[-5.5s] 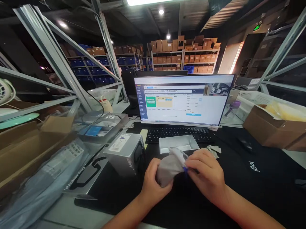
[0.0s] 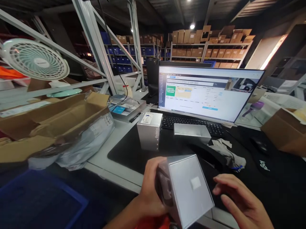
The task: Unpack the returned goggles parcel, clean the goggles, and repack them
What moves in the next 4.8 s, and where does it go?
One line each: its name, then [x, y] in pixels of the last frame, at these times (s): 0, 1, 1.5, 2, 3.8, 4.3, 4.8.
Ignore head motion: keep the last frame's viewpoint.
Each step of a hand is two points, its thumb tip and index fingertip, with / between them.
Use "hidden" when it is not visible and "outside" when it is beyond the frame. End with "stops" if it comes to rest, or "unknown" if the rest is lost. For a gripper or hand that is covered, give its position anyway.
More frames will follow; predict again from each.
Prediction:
silver goggles box sleeve: [184, 190] [177, 178] [173, 181] [170, 183] [123, 125] stops
silver inner box tray: hidden [211, 197] [223, 228] [230, 219] hidden [255, 209] [254, 206]
black Wakening goggles case: hidden hidden hidden [226, 214] hidden [259, 205] [255, 200]
left hand: [176, 191]/[166, 161] [167, 185]/[171, 172] unknown
right hand: [221, 195]/[216, 182] [222, 200]/[227, 214] outside/[224, 179] outside/[225, 195] unknown

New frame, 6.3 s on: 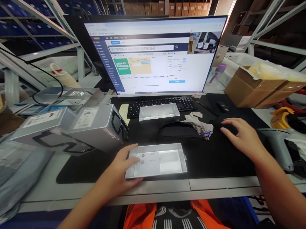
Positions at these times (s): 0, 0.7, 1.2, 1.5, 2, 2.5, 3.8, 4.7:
silver inner box tray: [157, 162] [163, 163] [163, 165] [163, 164] [163, 165] [161, 165] [166, 166] hidden
silver inner box tray: [159, 113] [159, 113] [159, 113] [159, 113] [159, 113] [159, 113] [144, 118] [147, 105]
white printed card: [149, 163] [156, 158] [149, 159] [162, 150] [164, 162] [162, 166] [162, 163] [162, 163]
left hand: [138, 174]/[140, 163] [147, 163]/[140, 163] [146, 177]/[139, 179] [149, 177]/[143, 176] [146, 179]/[145, 182] [145, 181]/[145, 185] [160, 153]/[154, 140] unknown
right hand: [224, 128]/[223, 124] [171, 163]/[161, 162] [157, 159]/[156, 161] [167, 153]/[165, 151] [177, 154]/[171, 155] [183, 163]/[168, 164] [173, 116]/[163, 118] [201, 111]/[197, 106]

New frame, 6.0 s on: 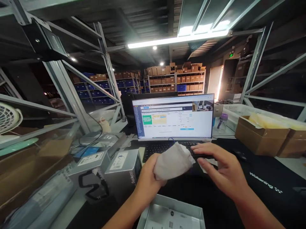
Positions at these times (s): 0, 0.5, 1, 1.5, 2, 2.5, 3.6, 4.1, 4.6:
gray drawstring pouch: [173, 162] [176, 169] [187, 157] [180, 162] [177, 163] [176, 175] [170, 175] [170, 175] [172, 178]
red sports goggles: hidden hidden hidden hidden [221, 151] [227, 142] [153, 149] [134, 144] [149, 146]
white protective lens wrap: hidden hidden hidden [205, 156] [208, 159] [193, 170] [190, 163] [177, 182] [190, 181]
left hand: [163, 176]/[167, 163] [168, 175]/[170, 169] [173, 171]/[172, 158] [165, 156]/[163, 159] [163, 155]/[162, 158] [164, 172]/[163, 160] [155, 146]/[146, 140] [135, 142]/[130, 141] [148, 144]/[142, 141]
right hand: [193, 163]/[189, 156] [191, 165]/[188, 166] [194, 155]/[194, 157] [200, 164]/[201, 161] [219, 151]/[220, 148] [229, 132]/[229, 130] [204, 158]/[207, 157] [191, 170]/[187, 176] [190, 188]/[200, 197]

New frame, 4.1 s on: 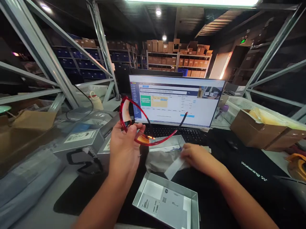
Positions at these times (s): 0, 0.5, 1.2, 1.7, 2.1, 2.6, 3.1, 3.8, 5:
gray drawstring pouch: [162, 162] [175, 163] [180, 163] stops
red sports goggles: [134, 126] [151, 130] [169, 134] [190, 129] [183, 130] [186, 147] [181, 145] [172, 141] [188, 140]
white protective lens wrap: [175, 167] [187, 166] [187, 163] stops
light gray cleaning cloth: [207, 149] [207, 149] [207, 149] [207, 149] [207, 149] [207, 149] [207, 149] [206, 138] [187, 154]
left hand: [136, 123]/[128, 121] [152, 128]/[142, 124] [164, 130]/[162, 132] [171, 144]/[160, 125] [168, 137]/[170, 148] [176, 155]/[177, 133] [167, 149]/[172, 139] [167, 147]/[168, 144] [179, 159]/[183, 139]
right hand: [190, 156]/[185, 161] [186, 172]/[194, 180] [193, 148]/[184, 145] [211, 134]/[205, 134] [201, 138]/[200, 144] [202, 142]/[197, 140] [200, 139]/[198, 135] [206, 132]/[208, 140] [181, 156]/[182, 158]

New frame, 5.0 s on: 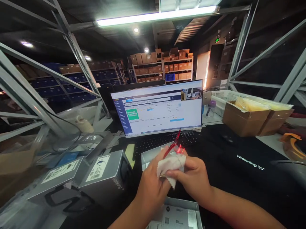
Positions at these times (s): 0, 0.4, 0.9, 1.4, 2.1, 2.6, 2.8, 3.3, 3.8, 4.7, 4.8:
red sports goggles: [174, 149] [169, 161] [174, 161] [174, 165] [173, 166] [166, 157] [166, 156] [171, 155] [171, 159] [175, 152] [173, 161]
light gray cleaning cloth: [171, 167] [176, 154] [180, 149] [182, 149] [182, 150] [201, 137] [188, 155] [169, 170] [177, 157] [175, 163] [181, 155]
left hand: [168, 172]/[167, 149] [166, 170]/[166, 149] [167, 170]/[170, 151] [168, 174]/[172, 153] [167, 174]/[172, 153] [159, 170]/[161, 146] [161, 168]/[162, 146] [172, 172]/[165, 148] [169, 171]/[170, 150] [168, 173]/[169, 150] [167, 173]/[171, 149]
right hand: [166, 170]/[168, 171] [169, 159]/[171, 156] [176, 152]/[178, 147] [178, 155]/[179, 149] [179, 150]/[179, 145] [205, 137]/[202, 141] [191, 151]/[186, 154] [165, 177]/[162, 176] [174, 156]/[174, 155] [169, 170]/[171, 167] [175, 159]/[176, 155]

